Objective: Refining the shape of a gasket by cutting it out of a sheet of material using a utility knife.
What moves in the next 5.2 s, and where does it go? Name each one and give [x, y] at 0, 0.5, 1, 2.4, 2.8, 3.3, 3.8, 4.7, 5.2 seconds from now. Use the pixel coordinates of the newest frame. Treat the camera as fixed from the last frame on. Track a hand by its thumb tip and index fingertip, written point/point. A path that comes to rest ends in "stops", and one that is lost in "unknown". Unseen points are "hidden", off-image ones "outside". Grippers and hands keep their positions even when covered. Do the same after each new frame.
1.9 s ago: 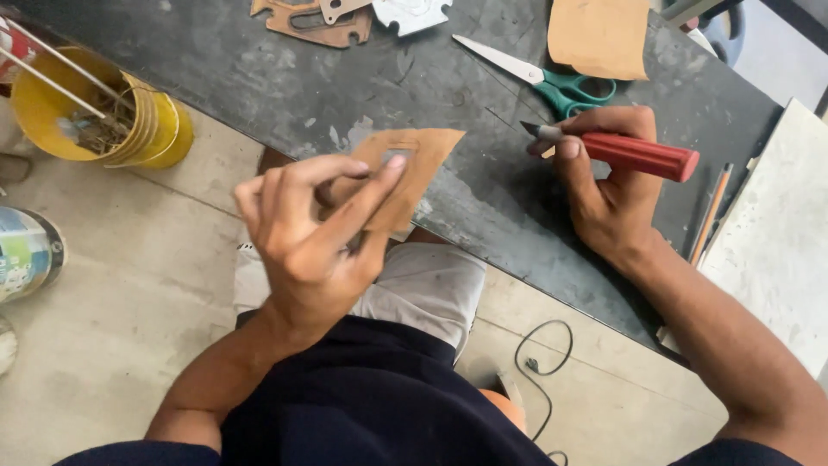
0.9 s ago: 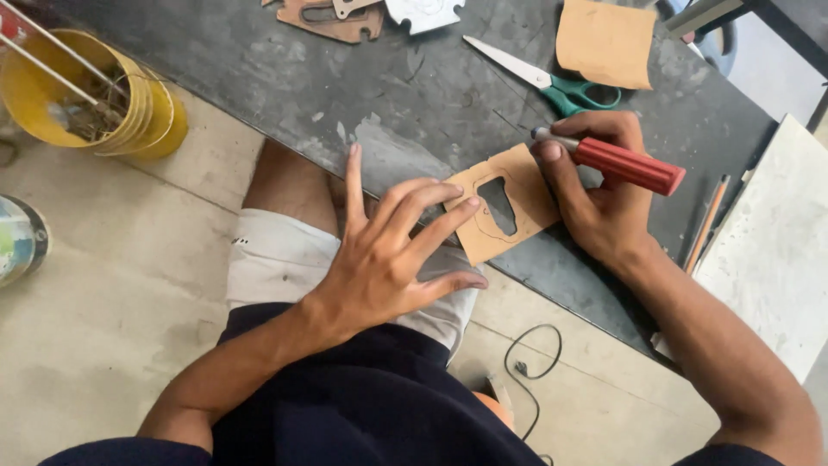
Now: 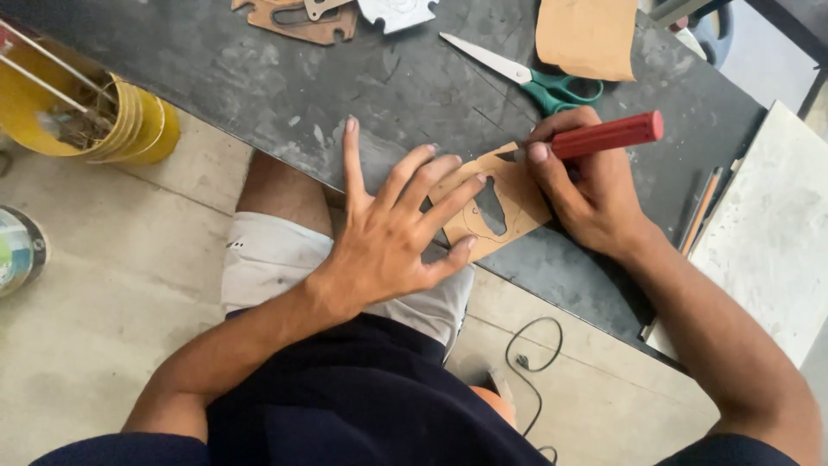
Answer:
red-handled utility knife: [590, 140] [578, 151] [575, 153] [590, 163] [580, 170] [576, 171] [601, 172] [573, 180] [585, 174]
left hand: [477, 235]/[484, 175] [489, 268]/[485, 174] [489, 266]/[485, 174] [477, 261]/[480, 175] [478, 262]/[479, 174] [478, 261]/[481, 173] [481, 262]/[481, 176] [481, 260]/[480, 173] [485, 263]/[498, 196]
right hand: [539, 144]/[534, 142] [524, 160]/[530, 153] [523, 163]/[530, 158] [532, 160]/[554, 172] [522, 168]/[546, 178] [519, 168]/[545, 176] [546, 157]/[566, 174] [520, 170]/[543, 181] [531, 166]/[547, 180]

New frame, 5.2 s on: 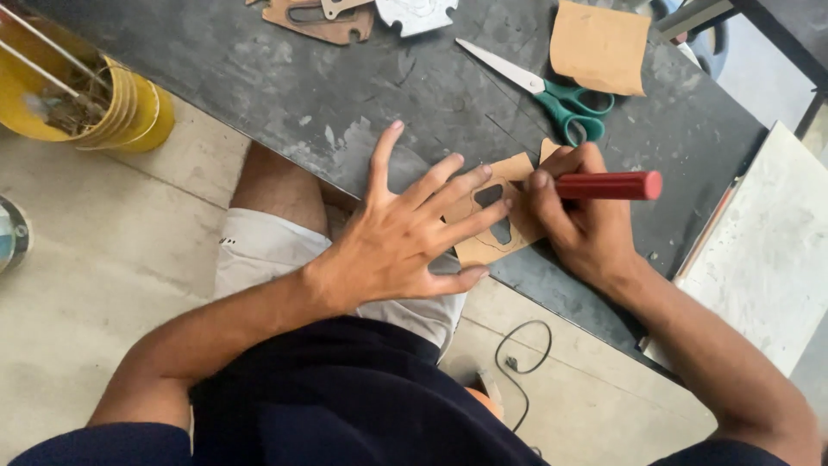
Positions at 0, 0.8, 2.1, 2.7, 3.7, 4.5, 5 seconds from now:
tan gasket sheet with cut-out hole: [495, 212] [495, 210] [494, 210] [495, 210] [495, 210] [498, 212] [514, 223]
red-handled utility knife: [594, 185] [589, 188] [594, 188] [581, 202] [594, 192] [595, 161] outside
left hand: [491, 270]/[507, 204] [488, 270]/[505, 206] [490, 274]/[508, 204] [490, 276]/[504, 204] [488, 275]/[507, 205] [490, 274]/[507, 208] [495, 270]/[519, 219]
right hand: [540, 175]/[556, 189] [535, 179]/[554, 191] [536, 179]/[556, 195] [529, 187]/[549, 199] [537, 182]/[558, 197] [540, 168]/[558, 186] outside

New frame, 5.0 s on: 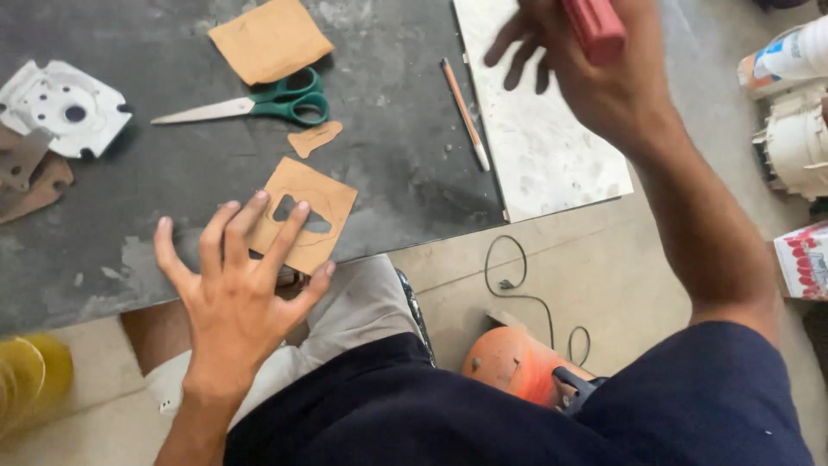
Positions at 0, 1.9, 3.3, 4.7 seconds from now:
tan gasket sheet with cut-out hole: [304, 215] [277, 212] [283, 220] [281, 223]
red-handled utility knife: [591, 21] hidden [441, 21] [330, 146]
left hand: [328, 257]/[302, 210] [310, 260]/[277, 200] [309, 260]/[281, 205] [334, 277]/[285, 214]
right hand: outside/[512, 21] outside [414, 0]/[381, 20] [301, 180]/[295, 177]

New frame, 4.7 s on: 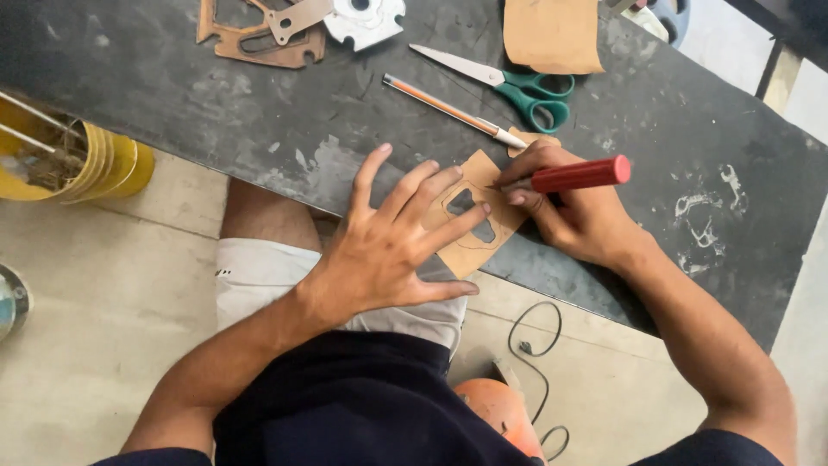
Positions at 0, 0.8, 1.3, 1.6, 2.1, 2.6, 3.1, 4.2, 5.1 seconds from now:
red-handled utility knife: [565, 176] [560, 175] [556, 180] [552, 195] [571, 172] [564, 181] [558, 186] [567, 173] [584, 168]
right hand: [516, 188]/[505, 179] [510, 187]/[502, 185] [512, 185]/[504, 189] [508, 188]/[504, 199] [520, 187]/[511, 188] [514, 187]/[506, 187] [513, 186]/[506, 193] [519, 184]/[513, 190] [531, 186]/[523, 179]

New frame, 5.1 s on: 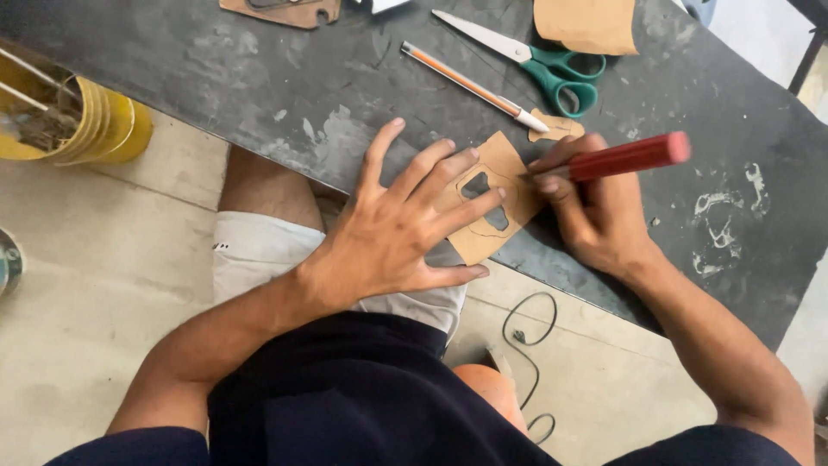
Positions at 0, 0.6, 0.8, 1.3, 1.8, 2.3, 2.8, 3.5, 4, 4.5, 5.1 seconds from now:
red-handled utility knife: [611, 159] [596, 169] [595, 170] [593, 174] [598, 172] [607, 179] [601, 184] [600, 191] [597, 195] [598, 191] [618, 183]
right hand: [553, 174]/[544, 167] [538, 180]/[536, 175] [538, 181]/[536, 175] [535, 182]/[531, 180] [535, 189]/[533, 179] [546, 189]/[546, 178] [535, 194]/[539, 180] [535, 196]/[536, 184] [532, 197]/[535, 188] [532, 196]/[539, 190] [551, 187]/[555, 184]

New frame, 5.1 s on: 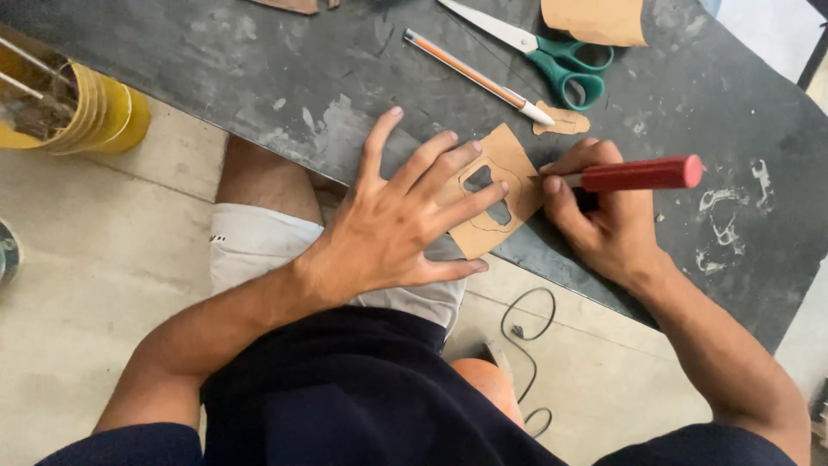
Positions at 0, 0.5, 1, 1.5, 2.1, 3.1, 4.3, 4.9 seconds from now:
tan gasket sheet with cut-out hole: [488, 192] [488, 192] [487, 191] [488, 191] [487, 192] [505, 199] [501, 195] [496, 194]
red-handled utility knife: [624, 175] [615, 180] [614, 181] [614, 168] [567, 235] [671, 165] [632, 163] [612, 165]
left hand: [492, 269]/[503, 187] [491, 270]/[503, 183] [491, 271]/[504, 184] [491, 271]/[506, 184] [490, 271]/[506, 184] [509, 289]/[514, 118] [523, 269]/[518, 197] [499, 261]/[515, 192]
right hand: [554, 179]/[558, 175] [542, 184]/[555, 179] [544, 184]/[552, 180] [549, 184]/[545, 182] [529, 200]/[536, 199] [598, 152]/[602, 154] [566, 168]/[563, 157] [551, 177]/[545, 167]

